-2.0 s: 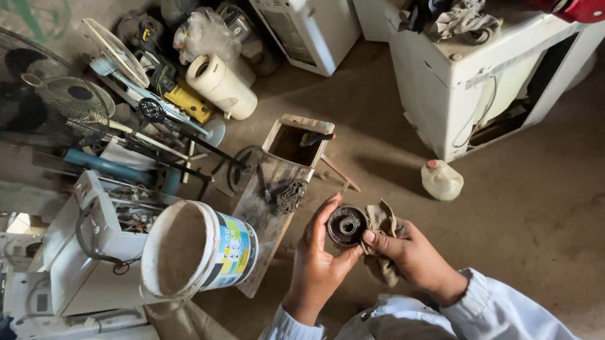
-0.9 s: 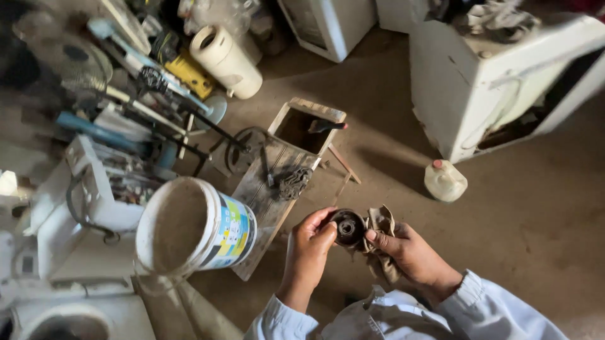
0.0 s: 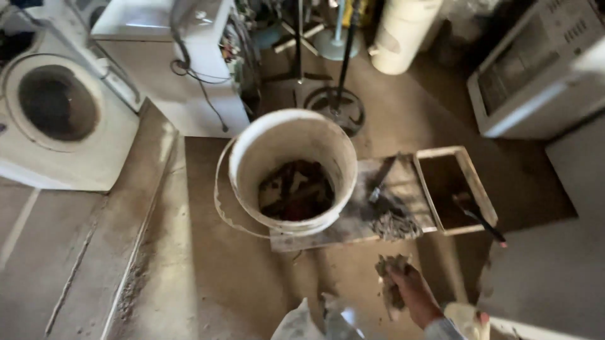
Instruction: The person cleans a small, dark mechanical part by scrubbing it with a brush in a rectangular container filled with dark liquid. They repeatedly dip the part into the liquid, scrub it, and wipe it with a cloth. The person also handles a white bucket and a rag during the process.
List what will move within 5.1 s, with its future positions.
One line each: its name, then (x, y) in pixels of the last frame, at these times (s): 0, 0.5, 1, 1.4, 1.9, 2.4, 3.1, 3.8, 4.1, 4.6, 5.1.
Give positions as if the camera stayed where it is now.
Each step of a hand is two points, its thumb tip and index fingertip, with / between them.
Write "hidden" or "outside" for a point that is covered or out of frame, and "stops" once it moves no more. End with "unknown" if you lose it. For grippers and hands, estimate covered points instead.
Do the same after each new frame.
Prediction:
small round dark metal part: hidden hidden hidden (425, 195) (424, 185) (418, 189) (425, 186) (425, 183) stops
beige cloth rag: (392, 279) (346, 222) (346, 222) hidden hidden hidden hidden hidden hidden hidden hidden
ribbed metal rod with flat tip: (382, 178) (382, 178) (387, 180) (484, 201) (487, 193) (480, 195) (469, 196) (477, 196) (486, 197) (488, 194) (483, 193)
right hand: (387, 259)/(384, 272) (367, 186)/(373, 188) (383, 185)/(382, 189) (458, 192)/(462, 198) (451, 183)/(447, 184) (447, 184)/(445, 177) (439, 189)/(437, 189) (444, 186)/(444, 182) (446, 187)/(446, 185) (446, 184)/(447, 182) (446, 186)/(445, 188)

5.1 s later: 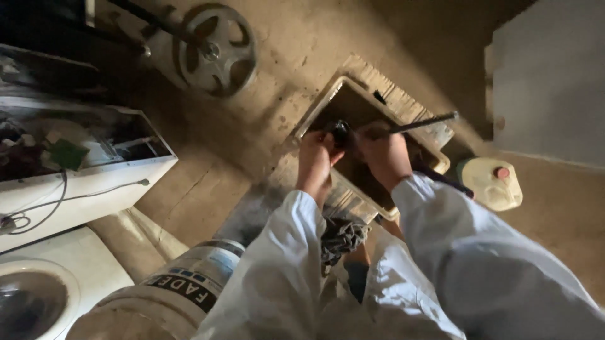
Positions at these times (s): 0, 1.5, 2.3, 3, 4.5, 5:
ribbed metal rod with flat tip: (405, 127) (395, 151) (398, 129) (389, 124) (406, 121) (416, 138)
right hand: (358, 137)/(361, 132) (344, 149)/(345, 138) (348, 130)/(345, 122) (338, 132)/(339, 125) (362, 129)/(365, 126) (370, 141)/(371, 133)

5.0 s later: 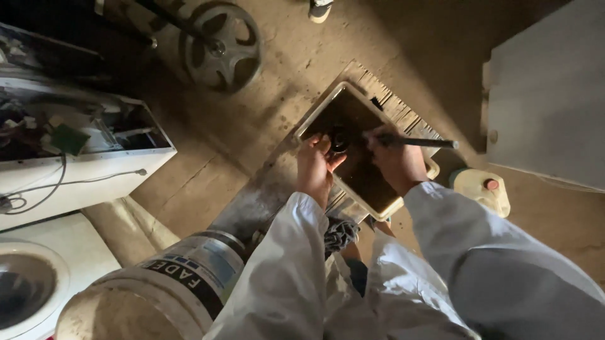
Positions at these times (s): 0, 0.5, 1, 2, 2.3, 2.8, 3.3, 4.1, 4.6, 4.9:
small round dark metal part: (337, 142) (339, 135) (335, 149) (338, 148) (343, 146) (342, 140) (333, 150) (321, 131) (350, 150) (340, 138)
ribbed metal rod with flat tip: (411, 142) (401, 149) (433, 140) (460, 149) (473, 144) (439, 211) (387, 137) (321, 186) stops
paintbrush with dark red-tipped handle: (431, 183) (431, 183) (431, 183) (431, 183) (431, 183) (431, 183) (431, 183) (431, 183) (403, 161) (389, 152)
left hand: (326, 134)/(324, 133) (332, 131)/(332, 134) (334, 155)/(323, 134) (341, 158)/(329, 134) (343, 157)/(332, 143) (341, 144)/(329, 132) (334, 146)/(322, 138) (322, 134)/(315, 120) (356, 148)/(352, 150) (340, 136)/(338, 135)
right hand: (367, 143)/(369, 135) (351, 151)/(352, 142) (362, 148)/(367, 145) (377, 148)/(374, 141) (377, 146)/(374, 139) (369, 177)/(367, 162) (361, 135)/(370, 136) (362, 217)/(369, 216) (400, 171)/(414, 158) (375, 151)/(379, 143)

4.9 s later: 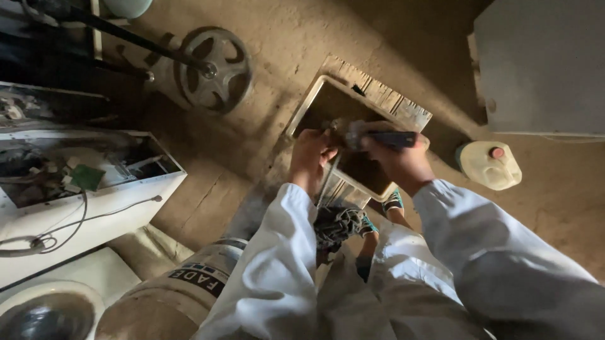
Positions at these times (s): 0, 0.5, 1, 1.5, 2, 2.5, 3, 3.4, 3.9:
small round dark metal part: (332, 135) (329, 133) (331, 131) (323, 128) (265, 276) outside outside outside outside
beige cloth rag: hidden hidden hidden hidden (295, 285) (290, 309) outside outside outside
paintbrush with dark red-tipped handle: (376, 138) (366, 141) (377, 132) (406, 148) (407, 157) stops
left hand: (332, 133)/(330, 133) (325, 128)/(321, 131) (338, 120)/(326, 121) (345, 137)/(319, 124) (269, 262)/(257, 253) outside/(247, 321) outside outside outside
right hand: (363, 139)/(365, 131) (354, 142)/(354, 127) (357, 138)/(363, 125) (435, 160)/(435, 151) (385, 258)/(365, 218) (291, 279)/(300, 272) outside outside outside

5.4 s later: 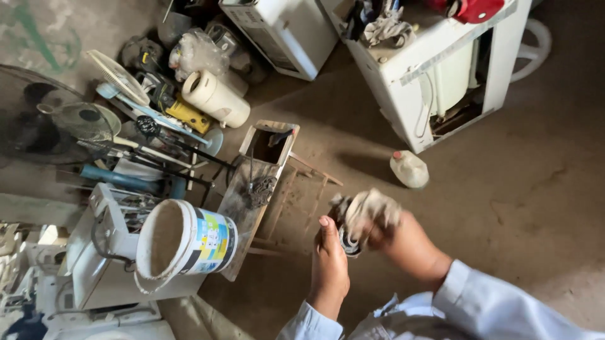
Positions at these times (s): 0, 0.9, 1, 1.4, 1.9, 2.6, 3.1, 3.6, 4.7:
small round dark metal part: (349, 241) (336, 240) (334, 241) (344, 239) (348, 232) (345, 232) (326, 228) (339, 231) (344, 235)
beige cloth rag: (367, 212) (374, 210) (384, 206) (368, 252) (373, 244) (379, 280) (376, 217) (364, 210) (384, 194)
left hand: (322, 219)/(339, 207) (305, 225)/(332, 212) (304, 225)/(332, 211) (308, 224)/(343, 214) (369, 242)/(338, 206) (369, 241)/(345, 214) (302, 219)/(341, 215) (319, 218)/(344, 215) (324, 216)/(341, 230)
right hand: (360, 215)/(361, 212) (367, 224)/(366, 205) (378, 209)/(377, 203) (360, 237)/(348, 235) (367, 222)/(354, 224) (370, 248)/(352, 248) (377, 222)/(370, 208) (350, 232)/(346, 215) (347, 221)/(361, 230)

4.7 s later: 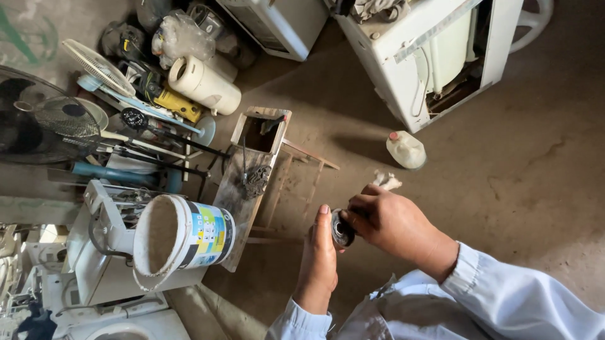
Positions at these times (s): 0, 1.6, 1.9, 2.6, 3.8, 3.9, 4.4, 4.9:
small round dark metal part: (341, 229) (238, 201) (228, 192) (256, 141) (254, 137) stops
beige cloth rag: (382, 184) (277, 215) (264, 212) hidden hidden hidden hidden hidden
ribbed metal rod with flat tip: (245, 159) (245, 159) (245, 159) (259, 123) (250, 115) (243, 123) (258, 113) (259, 123)
left hand: (320, 209)/(338, 223) (215, 204)/(229, 203) (218, 190)/(220, 189) (255, 143)/(256, 148) (249, 140)/(253, 144) stops
right hand: (344, 215)/(359, 223) (267, 213)/(267, 213) (269, 187)/(269, 188) (266, 137)/(268, 135) (249, 136)/(251, 134) (249, 134)/(251, 133) (256, 136)/(259, 136) (256, 138)/(258, 136)

